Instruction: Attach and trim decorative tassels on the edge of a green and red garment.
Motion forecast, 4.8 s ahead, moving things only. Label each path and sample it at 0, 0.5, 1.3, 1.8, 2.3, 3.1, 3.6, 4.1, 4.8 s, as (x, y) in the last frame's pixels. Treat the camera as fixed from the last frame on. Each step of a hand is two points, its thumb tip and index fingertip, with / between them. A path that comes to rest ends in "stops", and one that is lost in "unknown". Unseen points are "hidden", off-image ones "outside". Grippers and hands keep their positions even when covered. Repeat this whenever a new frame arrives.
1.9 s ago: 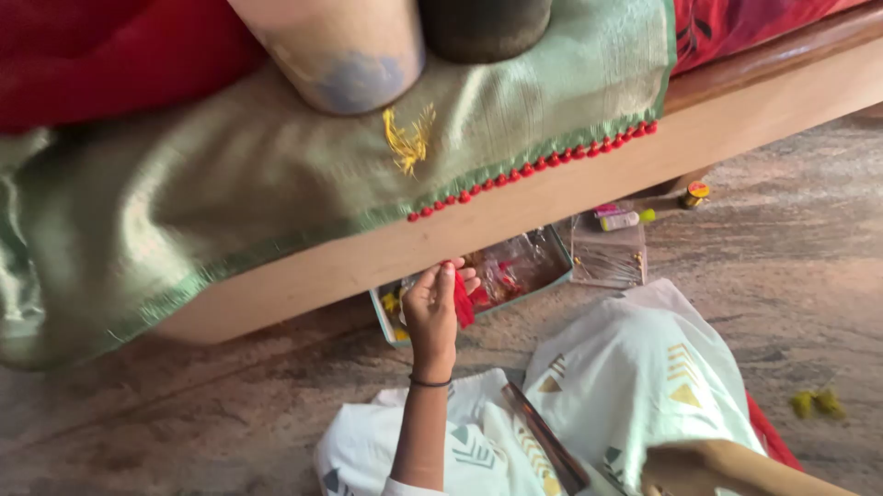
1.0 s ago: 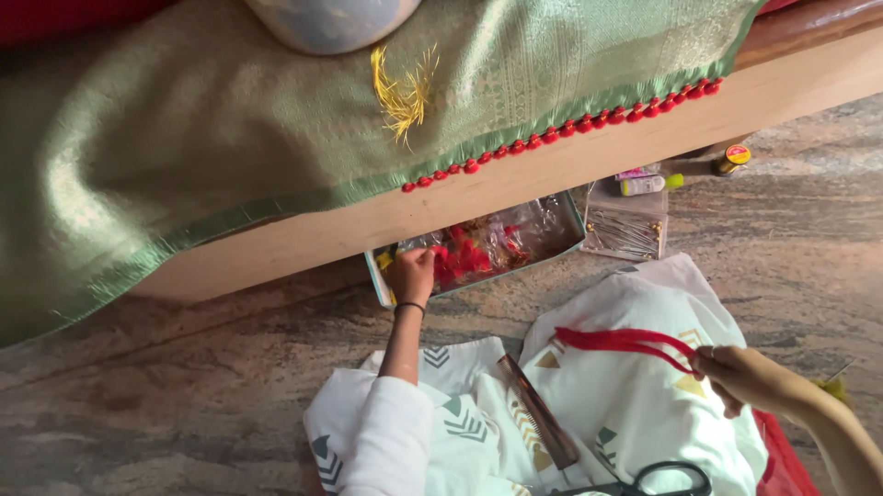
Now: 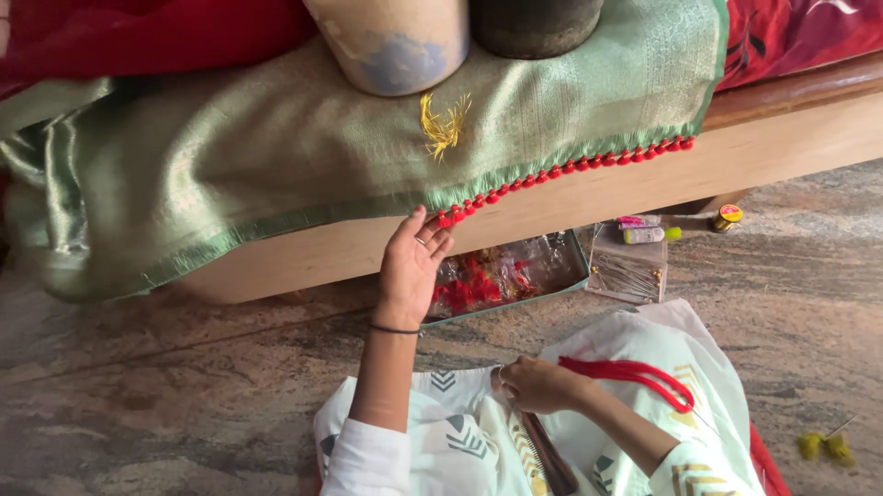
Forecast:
long red thread bundle with needle: (629, 372) (629, 372) (629, 372) (629, 372) (638, 385) (594, 361) (478, 305) (461, 286) (463, 283)
left hand: (416, 215)/(430, 214) (441, 227)/(440, 228) (457, 216)/(460, 204) (418, 219)/(444, 200) (455, 231)/(475, 200) (445, 242)/(432, 230) (400, 221)/(400, 224) (414, 214)/(411, 205) (417, 218)/(414, 203)
right hand: (514, 391)/(499, 390) (475, 258)/(467, 241) (549, 183)/(544, 182) (508, 248)/(518, 231) (704, 419)/(704, 402) (585, 345)/(578, 344) (474, 271)/(467, 261) (446, 252)/(443, 244) (446, 245)/(443, 238)

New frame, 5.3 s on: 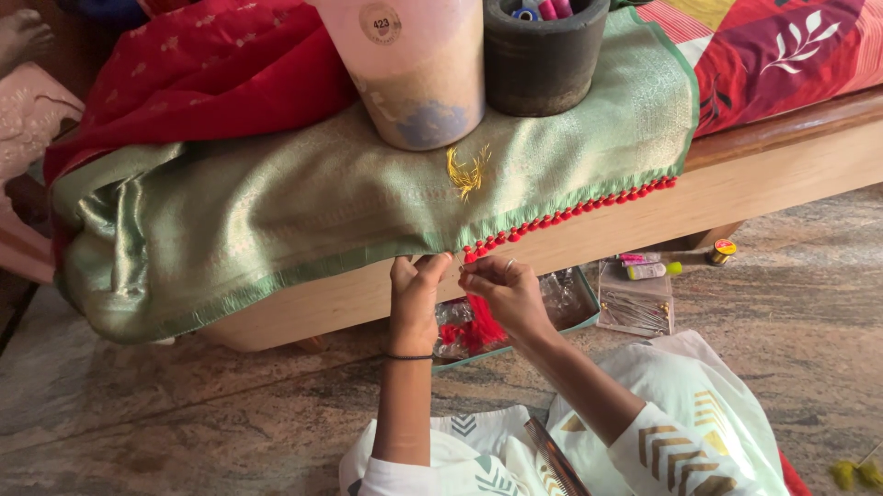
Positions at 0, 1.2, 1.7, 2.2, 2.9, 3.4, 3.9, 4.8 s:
long red thread bundle with needle: (480, 311) (449, 297) (441, 310) (450, 279) (446, 252) (441, 180) (453, 153) (471, 291)
left hand: (446, 255)/(437, 238) (447, 251)/(436, 240) (462, 264)/(469, 254) (458, 244)/(472, 245) (448, 243)/(473, 241) (443, 243)/(471, 243) (458, 245)/(476, 244) (453, 250)/(437, 255)
right hand: (466, 279)/(465, 274) (449, 249)/(456, 235) (462, 245)/(459, 230) (457, 219)/(451, 223) (475, 159)/(467, 154) (467, 35)/(467, 36) (483, 8)/(483, 8) (506, 393)/(503, 393)

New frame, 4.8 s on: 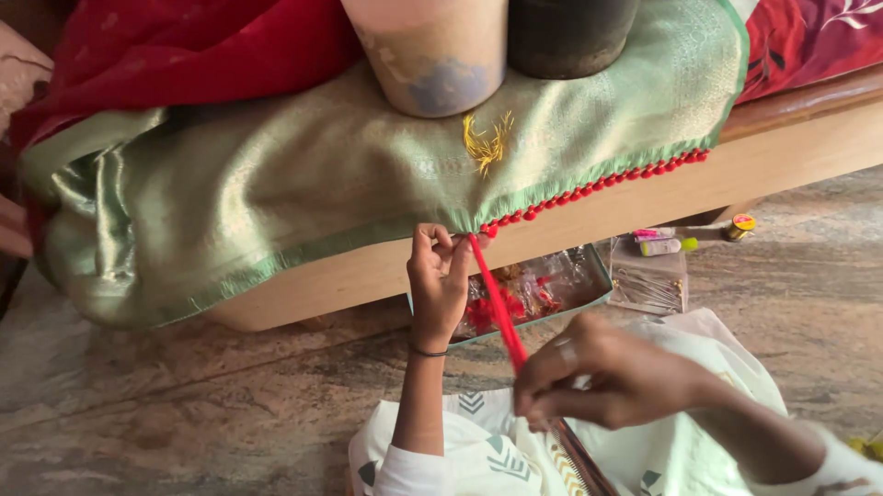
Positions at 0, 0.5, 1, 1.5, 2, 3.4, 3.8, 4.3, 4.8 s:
long red thread bundle with needle: (497, 300) (472, 294) (475, 263) (485, 262) (480, 270) (484, 272) (497, 270) (490, 280) (470, 288)
brown comb: (579, 460) (579, 460) (579, 460) (579, 460) (564, 440) (578, 285) (602, 267) (568, 293) (595, 421)
left hand: (467, 241)/(449, 246) (468, 243)/(450, 251) (463, 252)/(458, 235) (475, 233)/(485, 244) (468, 237)/(482, 245) (462, 233)/(472, 241) (478, 239)/(486, 239) (473, 239)/(491, 249) (469, 260)/(482, 256)
right hand: (533, 413)/(529, 411) (485, 312)/(486, 325) (480, 241)/(468, 249) (479, 257)/(466, 257) (578, 474)/(579, 441) (549, 275)/(542, 267) (531, 237)/(515, 240) (541, 284)/(525, 281) (514, 306)/(507, 290)

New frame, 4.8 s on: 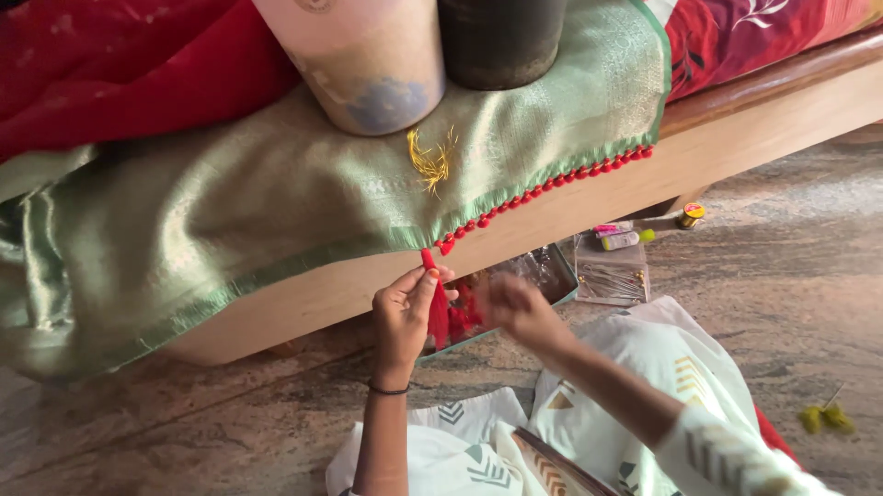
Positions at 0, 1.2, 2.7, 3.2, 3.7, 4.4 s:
long red thread bundle with needle: (436, 300) (436, 276) (439, 281) (438, 272) (434, 267) (438, 284)
left hand: (432, 273)/(445, 267) (424, 252)/(429, 252) (420, 244)/(419, 239) (420, 242)/(416, 236) (422, 243)/(421, 236) (423, 248)/(425, 241)
right hand: (485, 312)/(476, 298) (474, 271)/(462, 256) unknown

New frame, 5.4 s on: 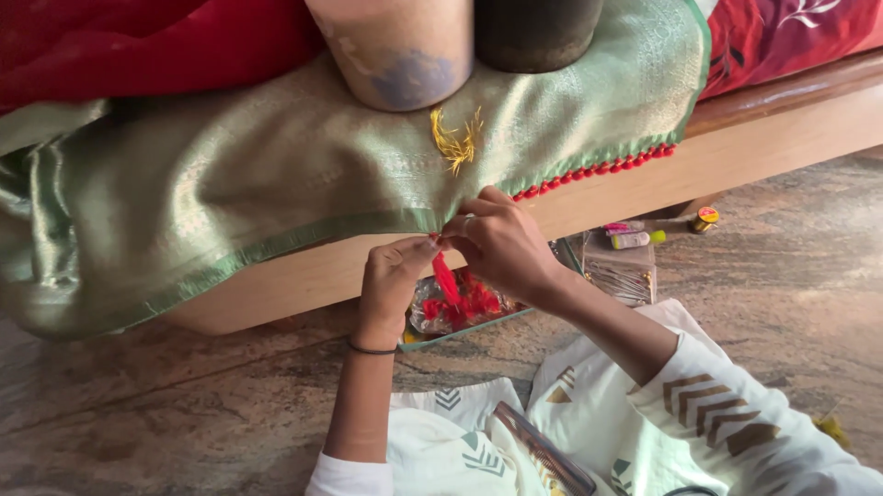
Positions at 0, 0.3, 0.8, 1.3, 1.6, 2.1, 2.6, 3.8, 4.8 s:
right hand: (448, 242)/(441, 238) (456, 231)/(458, 226) (405, 222)/(410, 217) (456, 248)/(446, 235) (460, 245)/(454, 238) (408, 217)/(421, 215) (459, 253)/(449, 240) (447, 255)/(440, 251) (451, 230)/(443, 223)

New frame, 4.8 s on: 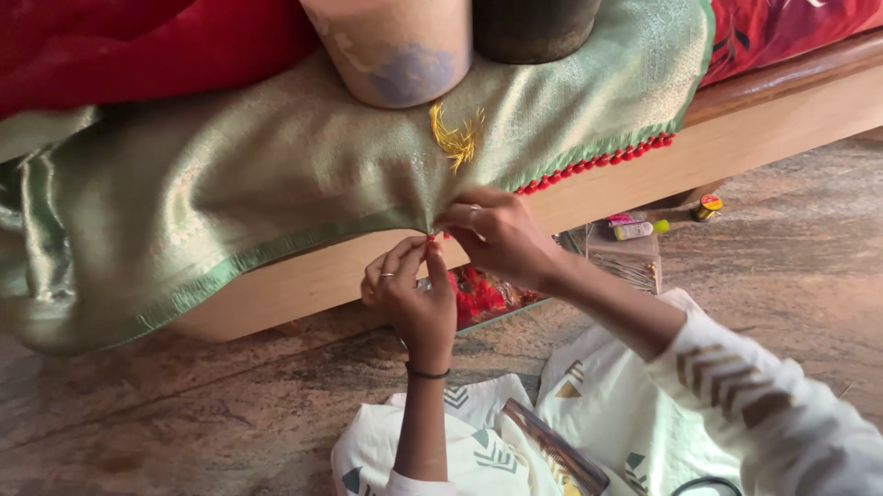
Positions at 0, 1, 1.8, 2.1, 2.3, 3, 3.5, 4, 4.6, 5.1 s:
long red thread bundle with needle: (447, 278) (459, 281) (451, 280) (457, 281) (454, 276) (479, 283) (468, 280) stops
thin gold thread strand: (433, 238) (444, 231) (423, 230) (425, 232) (425, 231) (432, 224) (447, 238) (454, 236) (446, 238) (445, 234)
left hand: (437, 248)/(434, 244) (440, 237)/(438, 240) (433, 242)/(440, 250) (435, 243)/(444, 250) (438, 245)/(444, 248) (460, 254)/(454, 243) (436, 234)/(434, 233) (447, 234)/(442, 231) (438, 234)/(441, 237) (427, 225)/(425, 228)
right hand: (446, 229)/(437, 223) (468, 232)/(452, 223) (470, 265)/(470, 256) (465, 235)/(466, 241) (455, 219)/(456, 218) (452, 227)/(448, 228) (451, 250)/(454, 252) (464, 230)/(468, 227) (450, 248)/(449, 229) (468, 230)/(464, 231)

